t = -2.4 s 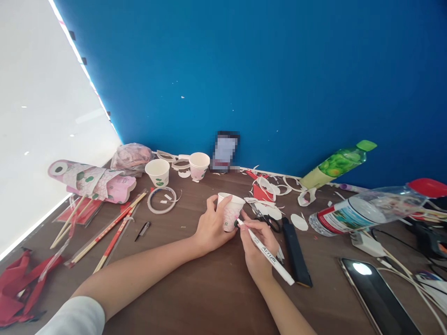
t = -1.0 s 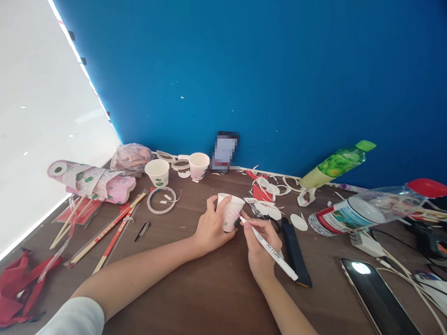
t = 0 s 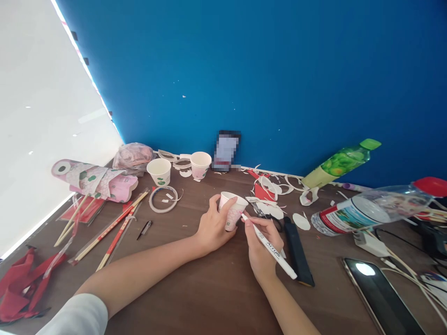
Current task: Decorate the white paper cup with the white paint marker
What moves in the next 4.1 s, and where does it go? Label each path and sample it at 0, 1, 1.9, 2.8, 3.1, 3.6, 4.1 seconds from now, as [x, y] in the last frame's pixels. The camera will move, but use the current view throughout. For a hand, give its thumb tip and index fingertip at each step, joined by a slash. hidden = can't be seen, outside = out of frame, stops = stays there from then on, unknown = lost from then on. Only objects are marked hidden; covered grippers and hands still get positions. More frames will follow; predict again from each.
white paint marker with pink tip: [269, 246] [264, 246] [258, 245] [270, 242] stops
right hand: [246, 220]/[248, 221] [247, 221]/[249, 218] [239, 225]/[238, 220] [247, 219]/[247, 219] stops

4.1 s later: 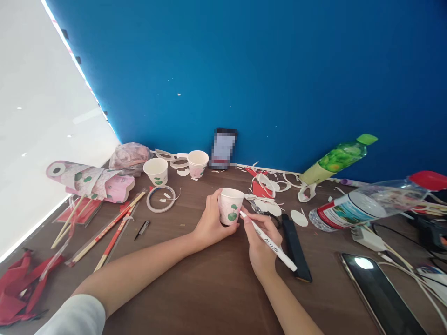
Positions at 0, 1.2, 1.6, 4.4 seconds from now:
white paint marker with pink tip: [268, 240] [268, 239] [272, 235] [279, 242]
right hand: [245, 216]/[246, 217] [246, 215]/[247, 215] [250, 214]/[250, 214] [255, 217]/[255, 217]

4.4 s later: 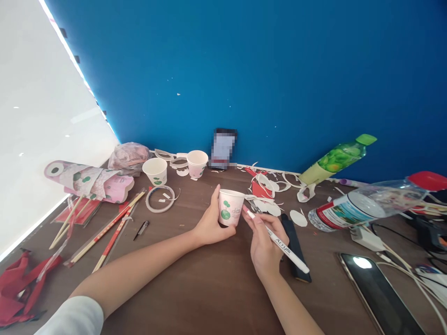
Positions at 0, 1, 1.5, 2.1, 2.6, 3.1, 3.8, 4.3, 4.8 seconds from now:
white paint marker with pink tip: [278, 242] [271, 243] [272, 242] [267, 247] [270, 245] [277, 242] [276, 239] [277, 238] [277, 235]
left hand: [233, 226]/[216, 185] [238, 224]/[222, 191] [238, 224]/[221, 191] [238, 224]/[222, 191] [238, 223]/[221, 191] [238, 223]/[221, 190] [238, 223]/[222, 189] [237, 223]/[217, 185] [234, 217]/[216, 187]
right hand: [254, 217]/[254, 217] [248, 218]/[248, 218] [249, 217]/[250, 218] [242, 222]/[243, 222] [245, 220]/[245, 222] [250, 218]/[251, 221] [251, 216]/[252, 218] [252, 216]/[254, 219] [271, 214]/[253, 217]

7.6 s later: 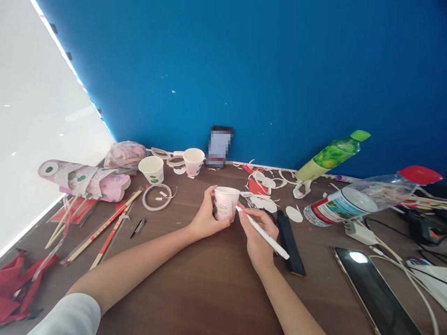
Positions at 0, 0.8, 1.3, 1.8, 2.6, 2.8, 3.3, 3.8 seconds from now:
right hand: [240, 211]/[242, 212] [247, 212]/[247, 212] [246, 211]/[247, 212] [250, 209]/[249, 214] [242, 211]/[246, 210] stops

